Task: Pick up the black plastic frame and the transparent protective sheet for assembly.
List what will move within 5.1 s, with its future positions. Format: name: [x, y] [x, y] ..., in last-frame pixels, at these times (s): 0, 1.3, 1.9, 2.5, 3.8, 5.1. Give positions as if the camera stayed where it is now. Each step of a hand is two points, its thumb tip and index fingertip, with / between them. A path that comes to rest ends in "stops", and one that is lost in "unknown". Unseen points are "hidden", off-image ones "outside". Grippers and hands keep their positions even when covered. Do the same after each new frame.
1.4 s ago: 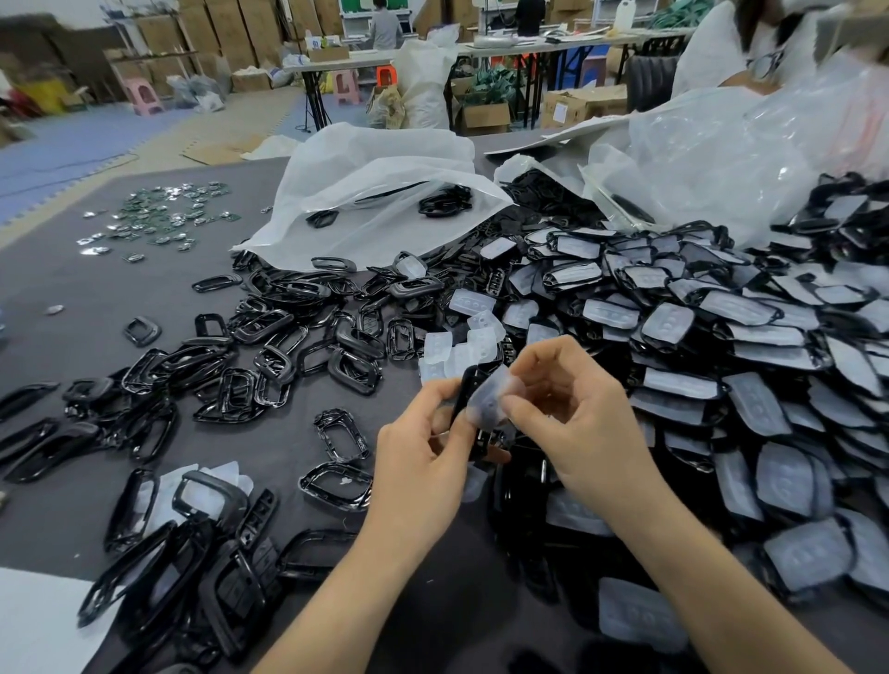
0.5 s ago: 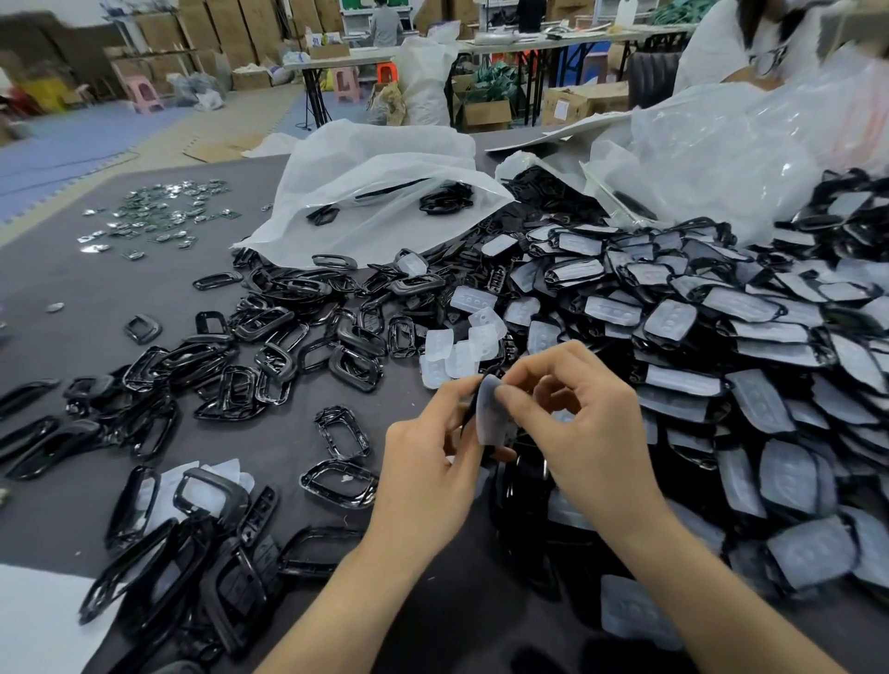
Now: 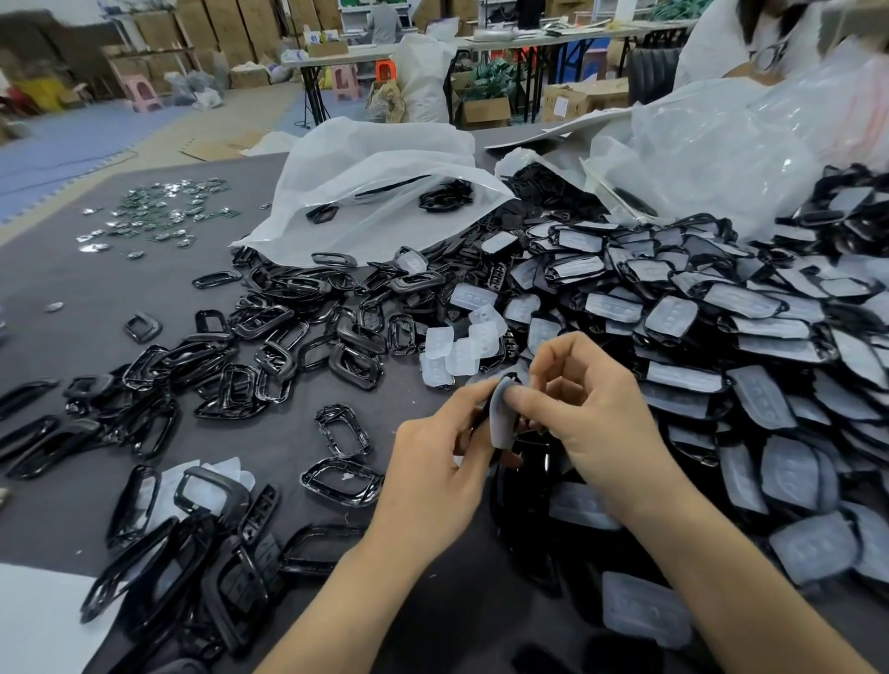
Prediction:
black plastic key shell with button insert: [496, 407] [509, 410] [511, 417] [507, 406] [492, 393] [505, 398]
left hand: [497, 414]/[522, 379] [499, 424]/[517, 427] [504, 424]/[505, 413] [484, 408]/[498, 399] [496, 401]/[516, 379] [475, 386]/[509, 381]
right hand: [499, 393]/[527, 378] [507, 405]/[510, 388] [510, 383]/[504, 395] [508, 376]/[508, 379] [521, 365]/[505, 382] [524, 374]/[521, 401]

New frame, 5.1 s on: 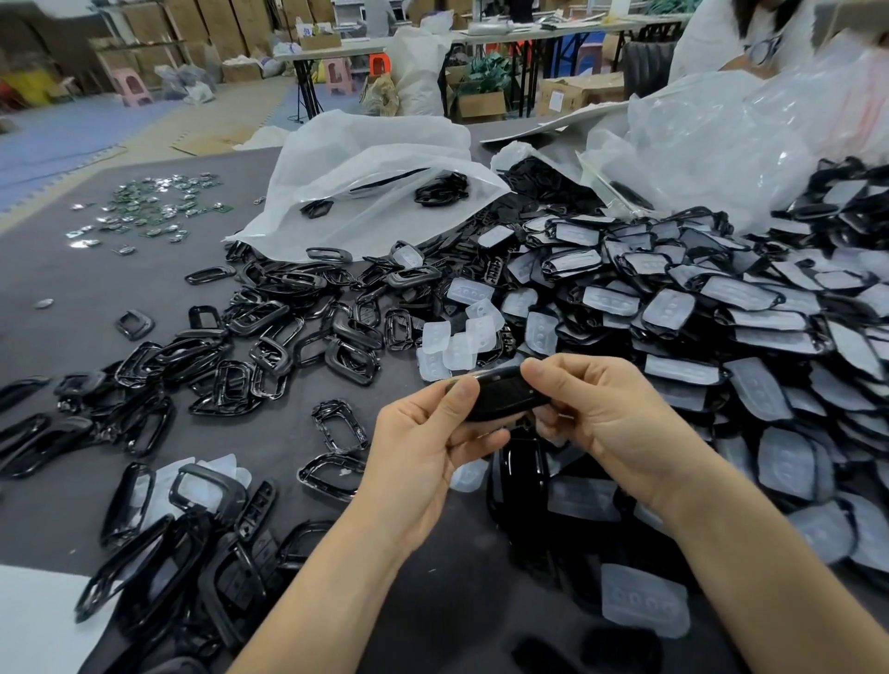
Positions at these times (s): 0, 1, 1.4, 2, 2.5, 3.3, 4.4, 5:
black plastic key shell with button insert: [503, 392] [762, 309] [756, 328] hidden hidden hidden hidden hidden
glossy black plastic frame: hidden hidden hidden hidden hidden [444, 400] [479, 393] [459, 377]
translucent protective sheet: hidden hidden hidden [450, 459] [443, 458] [476, 397] hidden hidden
black button insert: [543, 657] [543, 657] [543, 657] [543, 657] [543, 657] [543, 657] [529, 651] [516, 341]
left hand: [473, 380]/[507, 375] [444, 430]/[451, 375] [448, 419]/[465, 369] [393, 387]/[387, 340] [383, 399]/[377, 364] [508, 383]/[483, 413] [475, 386]/[475, 409] [465, 381]/[463, 361]
right hand: [523, 368]/[519, 394] [752, 310]/[745, 298] [753, 326]/[736, 316] [432, 467]/[438, 428] [454, 447]/[462, 460] [472, 389]/[483, 398] [519, 669]/[524, 631] [508, 351]/[499, 344]

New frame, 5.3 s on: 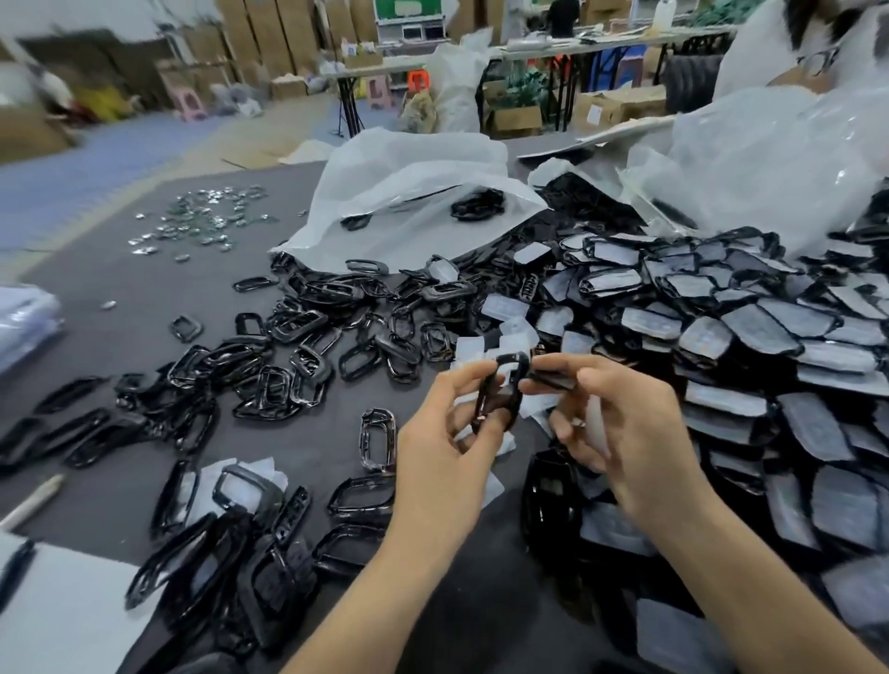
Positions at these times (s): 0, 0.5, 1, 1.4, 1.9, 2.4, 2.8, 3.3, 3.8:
glossy black plastic frame: [499, 389] [493, 380] [495, 380] [499, 379] [504, 377] [518, 373] [526, 375] [498, 360] [532, 388]
translucent protective sheet: [596, 424] [585, 452] [590, 451] [588, 444] [586, 436] [597, 431] [600, 429] [602, 430] [590, 442]
left hand: [501, 412]/[506, 373] [498, 400]/[505, 375] [497, 404]/[496, 371] [500, 400]/[485, 374] [505, 404]/[489, 377] [507, 412]/[496, 371] [512, 412]/[503, 385] [488, 397]/[482, 385] [520, 419]/[514, 419]
right hand: [566, 374]/[533, 365] [544, 388]/[536, 358] [546, 387]/[543, 370] [537, 393]/[543, 373] [540, 386]/[543, 381] [557, 373]/[562, 373] [564, 372]/[568, 371] [563, 375]/[552, 380] [550, 385]/[555, 382]

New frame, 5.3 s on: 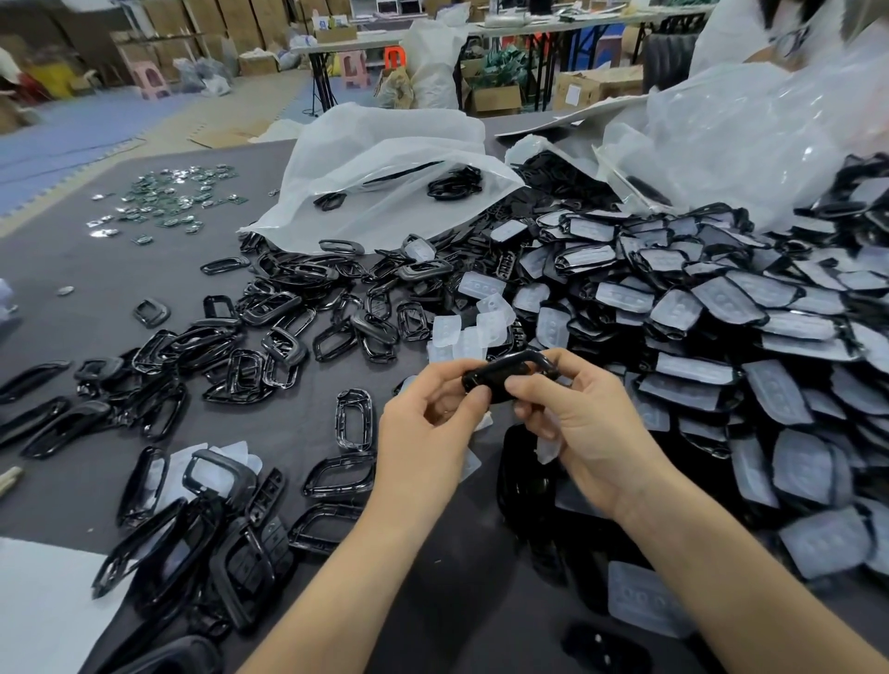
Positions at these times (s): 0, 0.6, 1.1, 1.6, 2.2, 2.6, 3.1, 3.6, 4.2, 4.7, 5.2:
glossy black plastic frame: [508, 375] [495, 375] [482, 382] [489, 378] [490, 370] [497, 382] [487, 382] [472, 389] [479, 393] [486, 397] [467, 386]
translucent protective sheet: [549, 442] [552, 428] [548, 443] [554, 443] [557, 425] [565, 421] [566, 374] [571, 342] [526, 357] [501, 369] [502, 384]
black button insert: [511, 374] [497, 374] [483, 382] [490, 377] [492, 369] [498, 380] [491, 382] [475, 388] [482, 392] [489, 397] hidden
left hand: [484, 391]/[490, 368] [471, 384]/[479, 366] [460, 369]/[470, 369] [471, 376]/[478, 366] [465, 363]/[496, 367] [473, 369]/[520, 384] [484, 395]/[484, 362] [467, 398]/[478, 374] [469, 404]/[497, 373] [487, 394]/[509, 383] [473, 386]/[498, 373]
right hand: [502, 383]/[517, 371] [506, 379]/[528, 375] [492, 397]/[520, 387] [500, 385]/[521, 382] [523, 364]/[514, 371] [530, 369]/[522, 370] [553, 372]/[551, 328] [566, 329]/[567, 326] [533, 356]/[525, 360] [508, 373]/[507, 381] [520, 369]/[511, 364]

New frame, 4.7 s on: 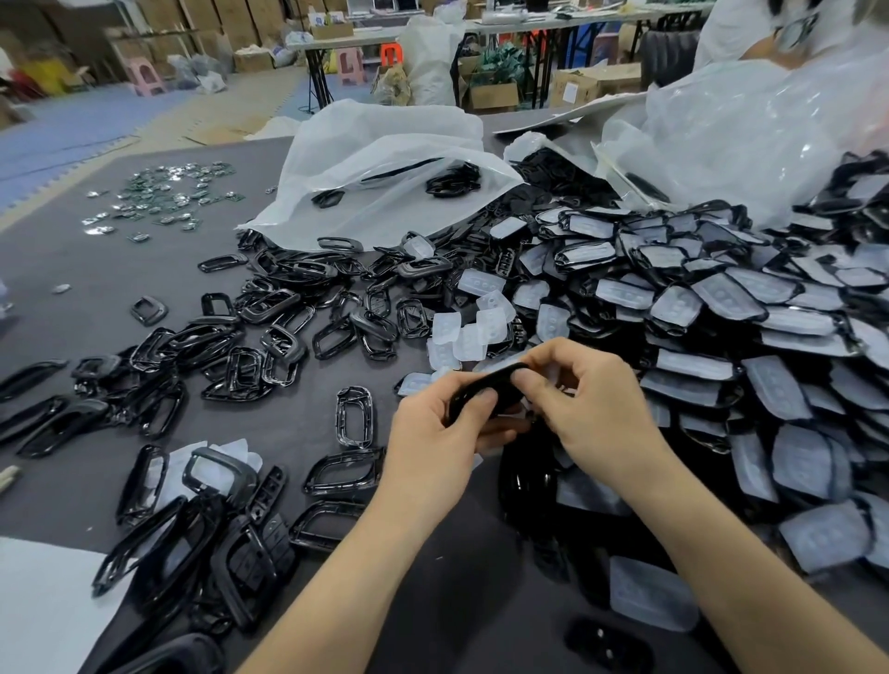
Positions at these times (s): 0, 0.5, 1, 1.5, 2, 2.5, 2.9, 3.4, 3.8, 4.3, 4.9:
glossy black plastic frame: [488, 393] [468, 382] [490, 390] [507, 392] [506, 391] [500, 392] [501, 395] [512, 397] [508, 405] [508, 406] [502, 414]
translucent protective sheet: [503, 366] [504, 381] [505, 394] [512, 395] [509, 392] [500, 392] [501, 395] [513, 397] [510, 407] [511, 407] [508, 418]
left hand: [488, 391]/[511, 380] [474, 383]/[499, 370] [521, 397]/[523, 359] [535, 435]/[528, 358] [514, 411]/[525, 364] [501, 402]/[523, 369] [505, 412]/[527, 369] [503, 381]/[526, 366] [491, 386]/[522, 380] [489, 386]/[519, 376] [499, 383]/[510, 391]
right hand: [510, 369]/[509, 378] [522, 365]/[513, 361] [524, 372]/[518, 367] [528, 373]/[524, 365] [524, 376]/[527, 361] [519, 375]/[528, 362] [519, 378]/[523, 362] [529, 378]/[529, 362] [512, 382]/[513, 374] [514, 382]/[516, 387] [498, 392]/[507, 397]

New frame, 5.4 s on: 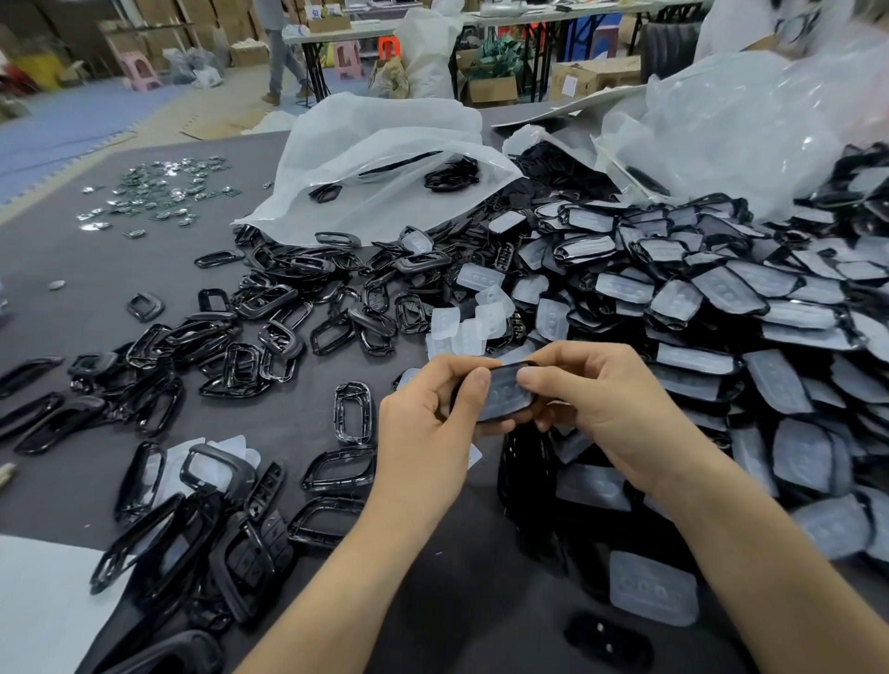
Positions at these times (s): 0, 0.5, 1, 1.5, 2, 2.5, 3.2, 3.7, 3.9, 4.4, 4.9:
glossy black plastic frame: [499, 392] [499, 395] [508, 368] [519, 366] [517, 354] [503, 355] [650, 265] [755, 309] [752, 314] hidden hidden
translucent protective sheet: hidden hidden hidden hidden hidden hidden [466, 398] [466, 398] [466, 398] [482, 385] [474, 385]
left hand: [478, 371]/[501, 371] [491, 369]/[510, 363] [487, 362]/[515, 356] [493, 370]/[527, 358] [486, 372]/[512, 350] [474, 367]/[496, 352] [452, 372]/[473, 328] [456, 411]/[488, 363] [458, 409]/[480, 362] [475, 383]/[486, 367] [481, 397]/[495, 375]
right hand: [514, 376]/[509, 385] [519, 379]/[522, 365] [536, 346]/[532, 363] [552, 344]/[527, 348] [557, 336]/[532, 335] [551, 344]/[527, 348] [660, 286]/[672, 278] [749, 312]/[737, 301] [743, 313]/[735, 300] [498, 385]/[497, 361] [496, 382]/[500, 380]

